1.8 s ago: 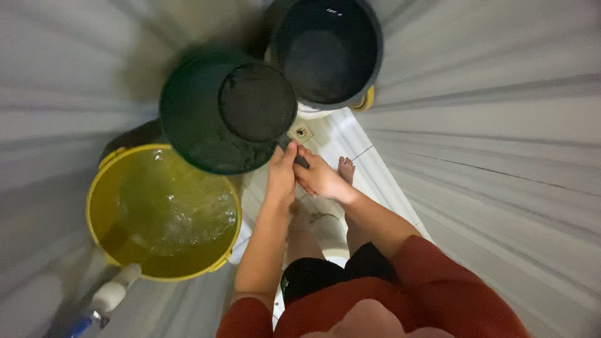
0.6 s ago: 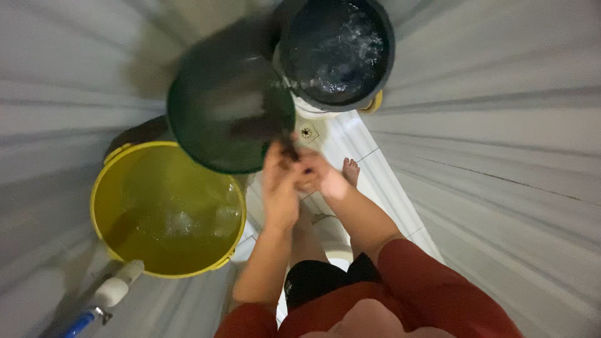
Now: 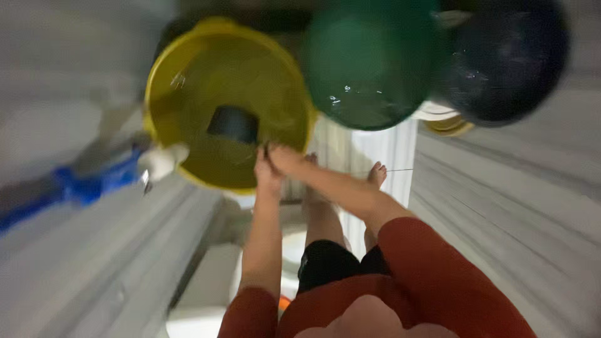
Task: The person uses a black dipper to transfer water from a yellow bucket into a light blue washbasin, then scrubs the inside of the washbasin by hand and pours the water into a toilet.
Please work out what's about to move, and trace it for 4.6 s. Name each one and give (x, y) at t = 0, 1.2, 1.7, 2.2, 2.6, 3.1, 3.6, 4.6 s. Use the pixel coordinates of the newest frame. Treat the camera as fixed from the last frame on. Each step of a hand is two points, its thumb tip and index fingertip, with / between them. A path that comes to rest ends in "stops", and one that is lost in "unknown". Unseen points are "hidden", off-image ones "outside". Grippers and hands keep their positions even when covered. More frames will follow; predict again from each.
black dipper: (234, 125) (230, 143) (307, 99) (468, 64) (517, 66) (550, 45) (524, 18) (245, 130)
left hand: (260, 146)/(274, 142) (269, 165)/(276, 161) (337, 159)/(343, 156) (446, 132)/(448, 135) (477, 136)/(479, 132) (517, 146)/(507, 126) (498, 168)/(484, 132) (270, 153)/(277, 146)
right hand: (272, 155)/(272, 151) (280, 178)/(280, 163) (334, 173)/(329, 157) (437, 149)/(436, 127) (459, 144)/(457, 142) (488, 136)/(479, 139) (483, 153)/(461, 158) (274, 160)/(277, 157)

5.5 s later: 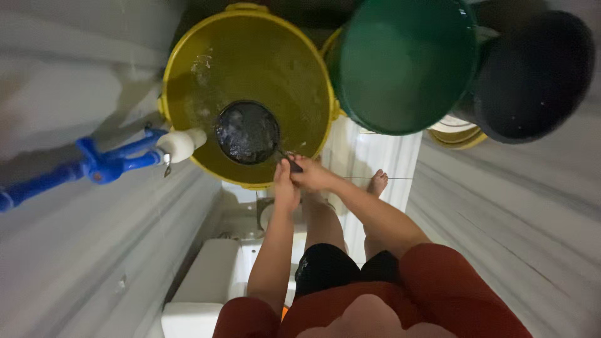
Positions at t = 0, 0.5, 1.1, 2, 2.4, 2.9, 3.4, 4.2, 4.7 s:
black dipper: (248, 132) (382, 96) (560, 67) outside (437, 33) (272, 141) (274, 119) stops
round yellow bucket lid: (456, 139) (456, 139) (456, 139) (456, 139) (456, 139) (456, 139) (456, 139) (465, 126) (478, 159)
left hand: (283, 161)/(291, 160) (387, 156)/(391, 160) (502, 131)/(499, 134) (590, 169)/(583, 128) (426, 130)/(433, 120) (277, 158)/(290, 157) (343, 174)/(328, 157) (428, 180)/(421, 173) (414, 203)/(413, 199)
right hand: (292, 177)/(294, 177) (374, 178)/(372, 163) (477, 142)/(480, 126) (538, 165)/(547, 143) (412, 147)/(408, 136) (306, 182)/(305, 177) (369, 181)/(367, 175) (483, 129)/(484, 124) (503, 162)/(500, 159)

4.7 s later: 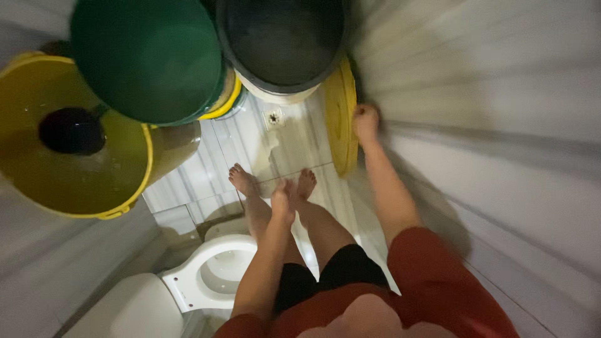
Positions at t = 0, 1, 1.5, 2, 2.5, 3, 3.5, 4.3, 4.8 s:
round yellow bucket lid: (342, 116) (339, 180) (289, 193) (234, 239) (193, 142) (176, 56) (197, 58) (190, 60) (180, 56)
left hand: (283, 182)/(287, 178) (252, 227)/(257, 227) (203, 231)/(210, 233) (116, 337)/(126, 326) (130, 254)/(116, 243) (124, 156)/(110, 140) (141, 144)/(127, 131) (127, 137)/(114, 128) (141, 141)/(129, 135)
right hand: (358, 111)/(358, 109) (432, 176)/(420, 166) (382, 161)/(376, 160) (347, 184)/(339, 185) (314, 121)/(305, 116) (279, 54)/(276, 49) (292, 56)/(289, 55) (283, 73)/(285, 65) (272, 65)/(272, 75)

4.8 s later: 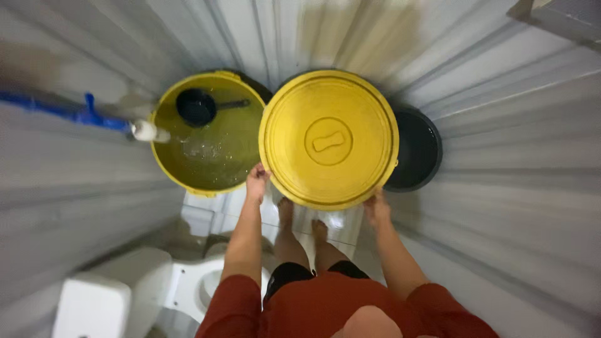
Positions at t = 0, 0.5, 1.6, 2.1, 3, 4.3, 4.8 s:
black dipper: (196, 107) (196, 107) (196, 107) (212, 99) (208, 163) (204, 145) (215, 156)
round yellow bucket lid: (329, 140) (288, 170) (208, 248) (214, 236) (217, 235) (216, 234) (219, 243)
left hand: (271, 167)/(266, 158) (236, 237)/(224, 225) (224, 276)/(213, 282) (235, 266)/(227, 273) (235, 245)/(228, 252) (232, 251)/(224, 255) (228, 278)/(222, 281)
right hand: (380, 185)/(372, 187) (346, 213)/(346, 209) (249, 118)/(248, 100) (242, 106)/(243, 93) (246, 171)/(252, 167) (238, 161)/(242, 154) (240, 162)/(245, 164)

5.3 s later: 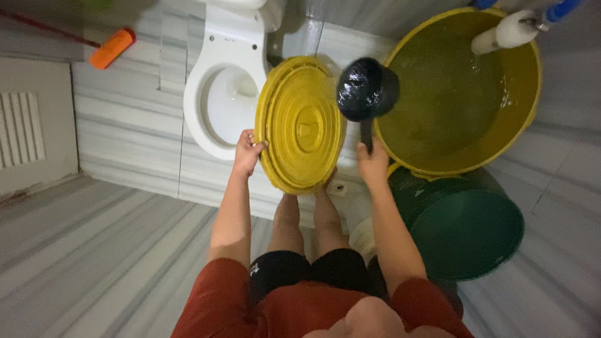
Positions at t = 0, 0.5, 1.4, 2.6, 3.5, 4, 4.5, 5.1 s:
black dipper: (367, 90) (308, 112) (411, 127) (481, 112) stops
round yellow bucket lid: (300, 125) (283, 118) (297, 111) (286, 136) (384, 204) (444, 244) (433, 255) (433, 244)
left hand: (265, 143)/(259, 133) (272, 131)/(261, 124) (284, 132)/(274, 127) (276, 153)/(260, 146) (295, 193)/(300, 168) (392, 212)/(400, 197) (387, 228)/(394, 215) (396, 211)/(404, 195)
right hand: (362, 141)/(368, 137) (318, 164)/(324, 156) (388, 182)/(402, 175) (338, 189)/(335, 185) (362, 293)/(369, 285) (412, 320)/(419, 316) (409, 326)/(413, 323) (400, 310)/(402, 307)

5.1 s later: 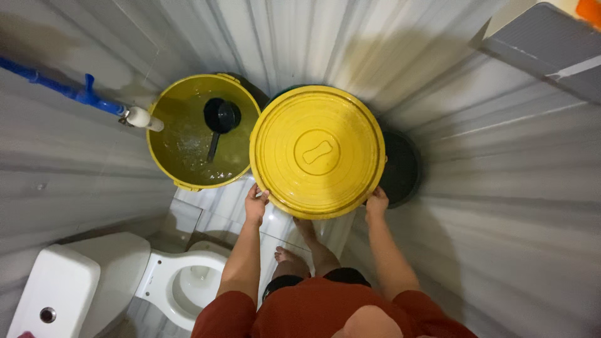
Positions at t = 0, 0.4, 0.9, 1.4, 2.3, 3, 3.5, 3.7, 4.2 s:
round yellow bucket lid: (317, 152) (317, 153) (294, 147) stops
left hand: (267, 189)/(259, 179) (261, 190)/(253, 185) (229, 228)/(232, 222) outside outside outside outside outside outside
right hand: (369, 190)/(372, 185) (372, 185)/(380, 180) (265, 231)/(251, 225) outside outside outside outside outside outside

